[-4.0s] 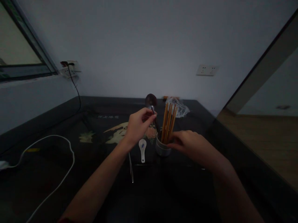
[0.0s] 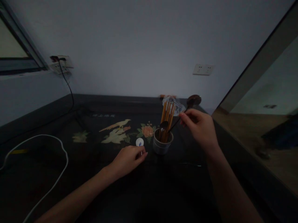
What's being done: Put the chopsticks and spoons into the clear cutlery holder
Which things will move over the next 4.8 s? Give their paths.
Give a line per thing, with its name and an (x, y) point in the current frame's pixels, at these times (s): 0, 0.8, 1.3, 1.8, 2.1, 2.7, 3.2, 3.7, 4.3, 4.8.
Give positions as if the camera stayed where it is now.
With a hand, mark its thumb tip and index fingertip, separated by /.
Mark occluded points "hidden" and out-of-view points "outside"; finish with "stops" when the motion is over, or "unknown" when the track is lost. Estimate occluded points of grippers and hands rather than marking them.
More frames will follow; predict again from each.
long metal spoon: (183, 115) (167, 128) stops
white ceramic spoon: (140, 146) (140, 146) (140, 146) (140, 146) (140, 146) (140, 146) (140, 148) (140, 149) (139, 127) (169, 127)
left hand: (146, 153)/(143, 159) (155, 147)/(154, 149) (155, 146)/(154, 149) (155, 145)/(153, 148) (152, 144)/(151, 147) (141, 136)/(138, 139) (140, 143)/(132, 149) (141, 152)/(135, 153) (141, 131)/(137, 134) (169, 130)/(167, 129)
right hand: (180, 114)/(182, 121) (165, 130)/(167, 131) (165, 130)/(169, 133) (167, 129)/(171, 134) (168, 129)/(172, 133) (169, 131)/(173, 133) (168, 151)/(174, 155) (148, 175)/(153, 169) (146, 172)/(152, 166) (157, 168)/(162, 164)

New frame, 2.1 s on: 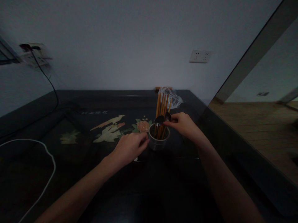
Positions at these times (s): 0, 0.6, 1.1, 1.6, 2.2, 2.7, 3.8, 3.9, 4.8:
white ceramic spoon: (136, 149) (136, 149) (135, 147) (135, 147) (130, 124) (164, 122) (164, 132) (165, 133) (159, 133)
left hand: (147, 141)/(146, 144) (135, 134)/(131, 136) (134, 141)/(126, 147) (136, 149)/(129, 152) (133, 128)/(129, 131) (165, 125)/(163, 124) (162, 134)/(160, 133) (162, 133)/(160, 133) (155, 133)/(153, 133)
right hand: (164, 123)/(169, 127) (165, 126)/(170, 127) (164, 148)/(171, 152) (143, 176)/(149, 169) (141, 173)/(147, 165) (152, 169)/(158, 163) (170, 142)/(169, 141) (169, 142)/(168, 140) (160, 146)/(163, 129)

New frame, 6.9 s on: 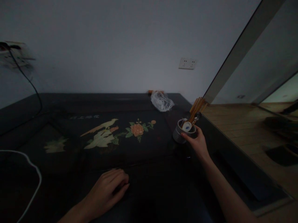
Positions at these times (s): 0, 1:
left hand: (126, 181)/(126, 186) (128, 197)/(120, 212)
right hand: (182, 133)/(190, 125) (146, 189)/(153, 198)

